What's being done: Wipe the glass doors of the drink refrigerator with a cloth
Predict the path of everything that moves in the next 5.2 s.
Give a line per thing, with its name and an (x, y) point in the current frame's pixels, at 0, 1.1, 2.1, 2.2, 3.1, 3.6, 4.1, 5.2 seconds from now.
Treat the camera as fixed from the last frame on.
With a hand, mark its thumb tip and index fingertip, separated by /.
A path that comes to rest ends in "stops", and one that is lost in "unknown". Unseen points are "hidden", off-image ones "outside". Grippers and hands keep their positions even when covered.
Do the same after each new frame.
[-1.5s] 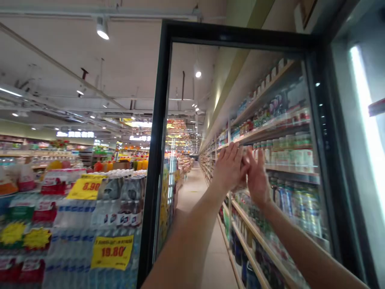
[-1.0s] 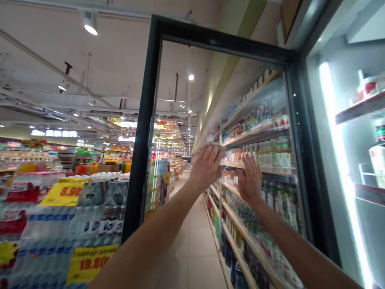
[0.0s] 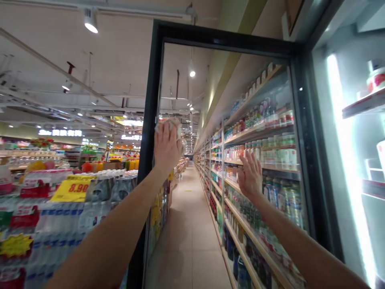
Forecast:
pale wiping cloth: (169, 132) (198, 145) (175, 155) (188, 157) (208, 155) (235, 156) (253, 160) (236, 171)
left hand: (188, 149)/(187, 134) (206, 157)/(208, 143) (188, 169)/(185, 153) (197, 167)/(195, 150) (190, 173)/(184, 155) unknown
right hand: (239, 168)/(239, 155) (237, 169)/(238, 155) (239, 169)/(239, 156) (238, 169)/(238, 155) (217, 162)/(214, 147) (236, 164)/(234, 150) (251, 168)/(250, 154) (230, 180)/(229, 166)

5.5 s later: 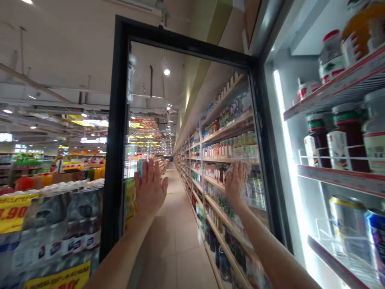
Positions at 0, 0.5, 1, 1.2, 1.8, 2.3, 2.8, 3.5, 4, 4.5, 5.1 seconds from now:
pale wiping cloth: (238, 171) (244, 172) (189, 184) (224, 174) (186, 191) (205, 186) (208, 184) (197, 181) (200, 179) (198, 180) (196, 182)
left hand: (165, 177)/(156, 161) (165, 177)/(157, 161) (160, 198)/(152, 183) stops
right hand: (222, 175)/(226, 163) (233, 174)/(237, 162) (193, 193)/(189, 179) (208, 183)/(209, 170) (192, 200)/(186, 188) (205, 197)/(200, 185) (205, 195)/(202, 182) (198, 192)/(194, 179) (194, 190)/(191, 177) (194, 190)/(189, 178) (195, 194)/(190, 181)

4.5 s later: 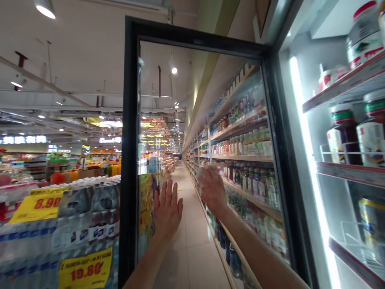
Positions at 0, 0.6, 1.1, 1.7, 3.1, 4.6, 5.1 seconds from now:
pale wiping cloth: (209, 176) (207, 178) (212, 178) (215, 174) (177, 175) (179, 158) (208, 158)
left hand: (179, 198)/(176, 183) (179, 198)/(177, 183) (178, 198)/(177, 183) (179, 198)/(177, 183) (189, 187)/(189, 171) (194, 170)/(192, 156) (215, 170)/(217, 156)
right hand: (205, 186)/(200, 174) (205, 190)/(201, 177) (213, 187)/(208, 175) (210, 189)/(210, 173) unknown

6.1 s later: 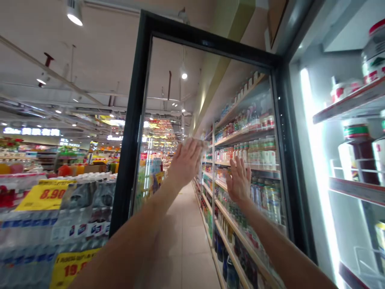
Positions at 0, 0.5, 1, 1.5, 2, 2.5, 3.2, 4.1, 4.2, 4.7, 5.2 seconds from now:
pale wiping cloth: (196, 149) (187, 153) (201, 190) (171, 183) (193, 197) (169, 199) (191, 199) (223, 178) (211, 156) (241, 184) (213, 161)
left hand: (196, 155)/(197, 141) (201, 171)/(201, 156) (198, 195)/(201, 179) (186, 198)/(185, 182) (190, 203)/(194, 188) (179, 211)/(179, 195) (188, 206)/(188, 190) (226, 187)/(230, 173) (224, 176)/(225, 161) (241, 188)/(246, 177) (219, 176)/(221, 162)
right hand: (226, 174)/(230, 159) (225, 174)/(228, 159) (224, 173)/(227, 159) (223, 173)/(225, 159) (221, 177)/(225, 162) (214, 188)/(218, 173) (209, 194)/(212, 178) (250, 188)/(256, 175) (250, 188)/(256, 175) unknown

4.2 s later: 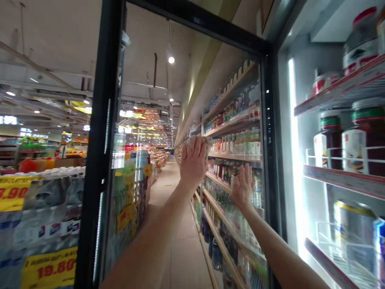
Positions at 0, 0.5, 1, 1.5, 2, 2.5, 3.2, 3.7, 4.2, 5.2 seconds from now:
pale wiping cloth: (198, 147) (226, 174) (199, 151) (153, 131) (160, 149) (172, 168) (177, 195) (143, 178) (179, 163) (176, 145)
left hand: (211, 166)/(212, 152) (227, 178)/(232, 168) (205, 167)/(208, 152) (171, 145)/(163, 127) (172, 158)/(168, 143) (171, 174)/(171, 159) (175, 197)/(179, 182) (159, 190)/(152, 176) (179, 169)/(180, 154) (181, 152)/(180, 139)

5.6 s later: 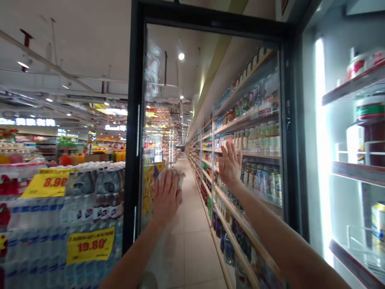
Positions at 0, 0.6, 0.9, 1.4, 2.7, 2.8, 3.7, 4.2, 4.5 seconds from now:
pale wiping cloth: (171, 180) (154, 184) (166, 177) (195, 181) (192, 149) (191, 147) (200, 151) (205, 144) (217, 144)
left hand: (176, 184)/(174, 168) (170, 193)/(164, 179) (181, 191)/(178, 175) (195, 186)/(198, 172) (194, 156)/(194, 142) (191, 155)/(192, 141) (203, 162)/(200, 144) (177, 163)/(175, 148) (181, 163)/(176, 147)
right hand: (220, 159)/(221, 146) (221, 159)/(221, 146) (221, 160)/(222, 146) (221, 159)/(222, 147) (222, 160)/(222, 146) (222, 160)/(222, 146) (213, 164)/(211, 148) (200, 153)/(199, 140) (212, 152)/(212, 139)

